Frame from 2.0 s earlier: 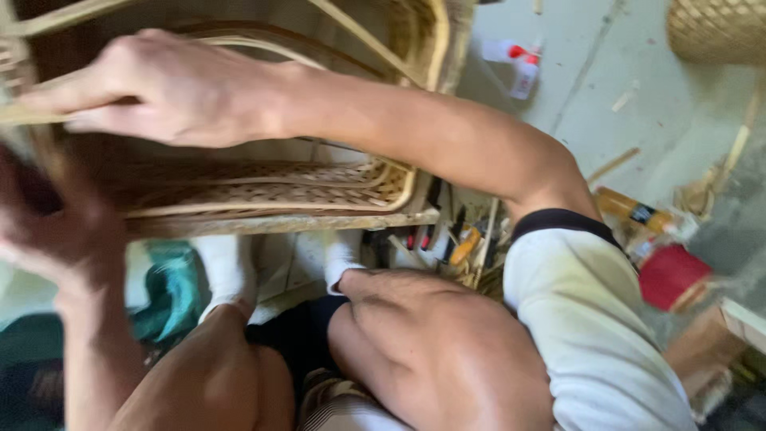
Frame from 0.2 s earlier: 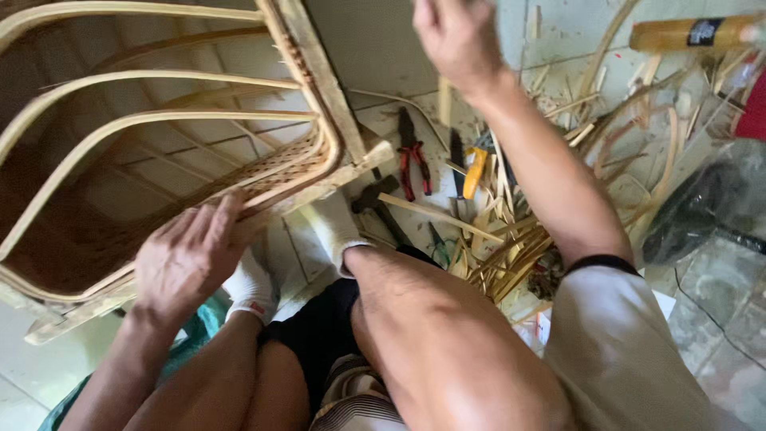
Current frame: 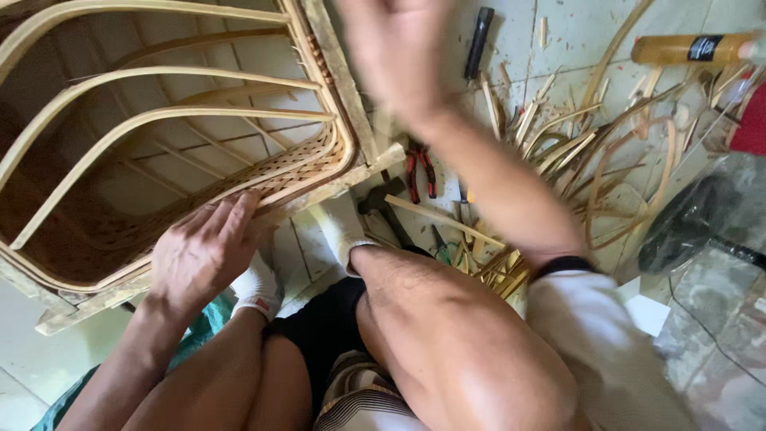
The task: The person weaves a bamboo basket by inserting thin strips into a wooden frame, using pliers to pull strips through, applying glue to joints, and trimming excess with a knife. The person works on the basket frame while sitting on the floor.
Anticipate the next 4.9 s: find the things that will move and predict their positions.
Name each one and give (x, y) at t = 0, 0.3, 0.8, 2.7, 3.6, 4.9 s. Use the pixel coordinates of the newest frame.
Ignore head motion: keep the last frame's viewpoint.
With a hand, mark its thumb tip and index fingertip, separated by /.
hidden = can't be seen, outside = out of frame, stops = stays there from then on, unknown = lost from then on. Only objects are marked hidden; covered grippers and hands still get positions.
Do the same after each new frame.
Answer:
woven bamboo basket in wooden frame: (174, 138) (162, 127) (129, 113) (166, 131) (150, 140) hidden
thin bamboo strip: (383, 126) (296, 139) (236, 10) (283, 66) stops
tan bamboo strip: hidden hidden hidden (361, 144) (257, 148) hidden
left hand: (257, 230)/(251, 193) (258, 233)/(249, 190) (256, 228)/(250, 177) (231, 239)/(217, 213) (230, 245)/(219, 209) unknown
right hand: outside/(323, 19) outside (217, 5)/outside (351, 7)/outside (150, 21)/outside (205, 101)/(178, 68)

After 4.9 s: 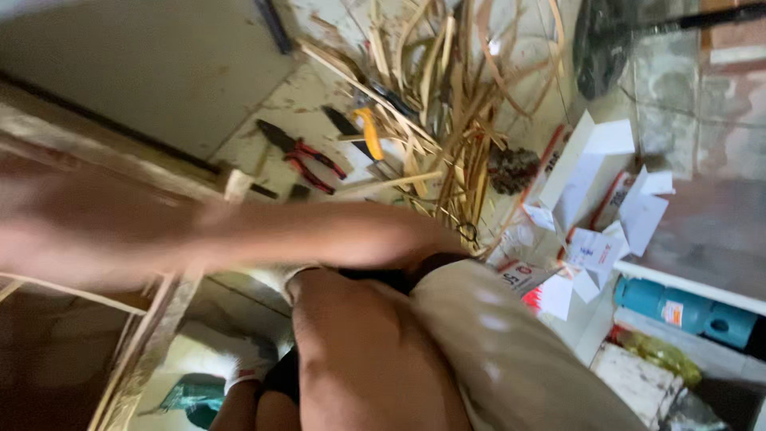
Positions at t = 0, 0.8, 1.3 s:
woven bamboo basket in wooden frame: hidden (85, 269) outside
pale bamboo strip: hidden (345, 117) (94, 285)
right hand: (16, 239)/outside (358, 120)/(355, 111) outside

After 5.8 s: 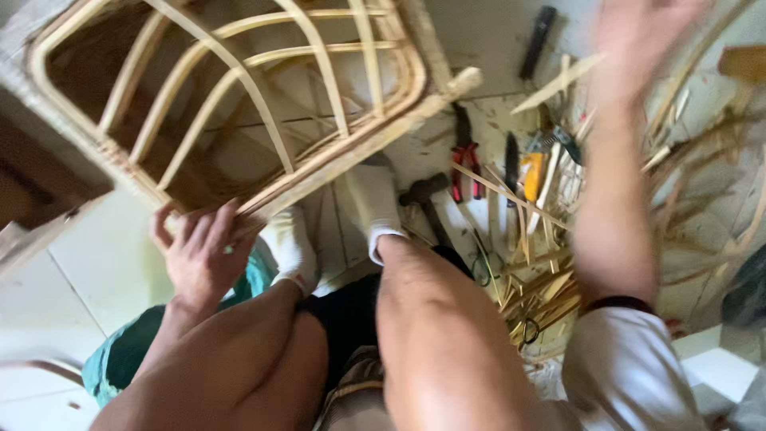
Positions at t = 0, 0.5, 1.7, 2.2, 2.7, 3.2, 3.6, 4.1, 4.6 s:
woven bamboo basket in wooden frame: (233, 84) (256, 86) (247, 92) (250, 99) (251, 100) (254, 92) (258, 88) (259, 91) (251, 90)
dark ball-peen hammer: (427, 206) hidden hidden (428, 210) (442, 208) (447, 137) (438, 120) (419, 155) (377, 161)
wide bamboo strip: (557, 84) (247, 159) (164, 89) (184, 114) stops
left hand: (244, 224)/(236, 201) (265, 232)/(244, 202) (121, 116)/(111, 68) (277, 225)/(260, 231) (314, 185)/(333, 145) (320, 190)/(341, 144) (318, 191)/(339, 144) (325, 182)/(324, 146) (325, 180)/(324, 140)
right hand: outside (152, 53)/(123, 16) (203, 96)/(178, 54) (430, 241)/(451, 218) (438, 229)/(449, 212) (453, 182)/(459, 149) (456, 166)/(458, 137) (438, 189)/(440, 154) (408, 193)/(406, 156)

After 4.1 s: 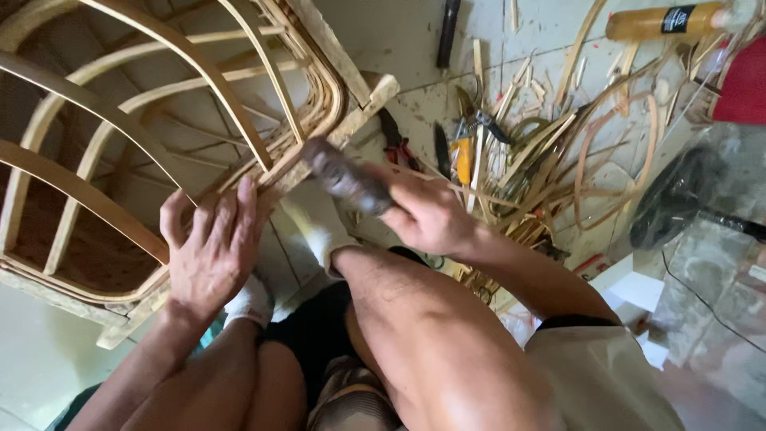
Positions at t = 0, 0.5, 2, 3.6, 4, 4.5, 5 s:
woven bamboo basket in wooden frame: (156, 132) (145, 132) (134, 125) (2, 56) (62, 25) (67, 35) (61, 36)
dark ball-peen hammer: (353, 182) (316, 188) (258, 245) outside (335, 56) (325, 32) outside
left hand: (258, 213)/(248, 180) (258, 210)/(247, 173) (172, 276)/(149, 267) (97, 176)/outside outside (38, 197)/(0, 168) (107, 220)/(5, 196)
right hand: (377, 202)/(372, 168) (348, 208)/(339, 171) (292, 241)/(257, 226) outside (321, 75)/(321, 67) (326, 68)/(317, 43) (80, 229)/(13, 188)

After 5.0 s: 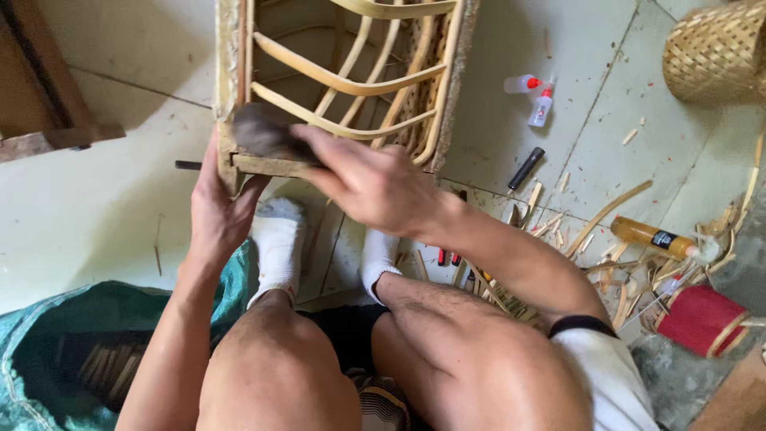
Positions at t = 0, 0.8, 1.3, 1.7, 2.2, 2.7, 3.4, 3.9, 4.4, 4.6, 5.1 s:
woven bamboo basket in wooden frame: (347, 66) (340, 60) (310, 72) (308, 74) (302, 40) (300, 34) (311, 80) (326, 90) (334, 64) (325, 55) (295, 34)
dark ball-peen hammer: (278, 136) (253, 165) (505, 209) (490, 166) (526, 24) (500, 103) (465, 209) (374, 184) (250, 144) (315, 159) (476, 232)
left hand: (268, 175)/(224, 122) (252, 169)/(235, 133) (268, 197)/(265, 167) (241, 193)/(288, 178) (248, 200)/(290, 180) (248, 201)/(289, 180) (260, 193)/(300, 180) (226, 157)/(224, 134) (183, 156)/(222, 173) (214, 157)/(220, 139) (223, 131)/(194, 92)
right hand: (312, 175)/(306, 131) (284, 182)/(274, 133) (456, 237)/(454, 222) (439, 200)/(444, 174) (480, 75)/(474, 58) outside (418, 243)/(428, 212) (360, 228)/(362, 185) (267, 188)/(264, 139) (316, 192)/(315, 150) (430, 253)/(449, 236)

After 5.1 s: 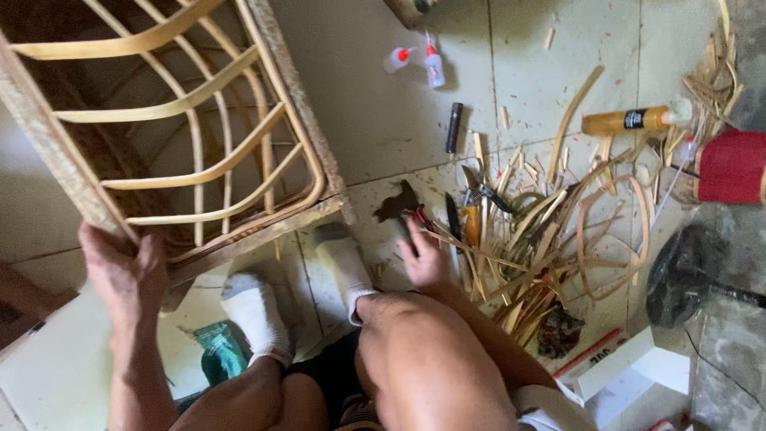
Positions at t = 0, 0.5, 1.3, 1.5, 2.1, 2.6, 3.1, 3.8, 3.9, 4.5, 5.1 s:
woven bamboo basket in wooden frame: (162, 120) (198, 130) (209, 143) (208, 138) (209, 146) (206, 156) (196, 171) (192, 173) (184, 157) (192, 134) (176, 144)
dark ball-peen hammer: (401, 210) (371, 203) (371, 211) (371, 211) (371, 211) (371, 211) (371, 211) (371, 211) (371, 211) (371, 211) hidden
red-handled pliers: (420, 218) (420, 218) (420, 218) (420, 218) (420, 218) (420, 218) (410, 212) (424, 213) (429, 202) (426, 158) (183, 293)
left hand: (148, 233)/(105, 215) (150, 240)/(126, 227) (118, 208)/(119, 202) (107, 192)/(108, 187) (75, 204)/(103, 193) (159, 279)/(131, 236) (154, 283)/(145, 278) (150, 282)/(138, 277) (154, 278)/(144, 268) (161, 261)/(128, 251) (232, 264)/(235, 246)
right hand: (400, 240)/(411, 216) (381, 230)/(385, 205) (386, 232)/(388, 203) (384, 235)/(387, 201) (383, 233)/(387, 202) (385, 239)/(391, 204) (405, 225)/(414, 204) (425, 220)/(431, 205) (434, 207)/(436, 199) (436, 164)/(440, 150) (277, 287)/(285, 281)

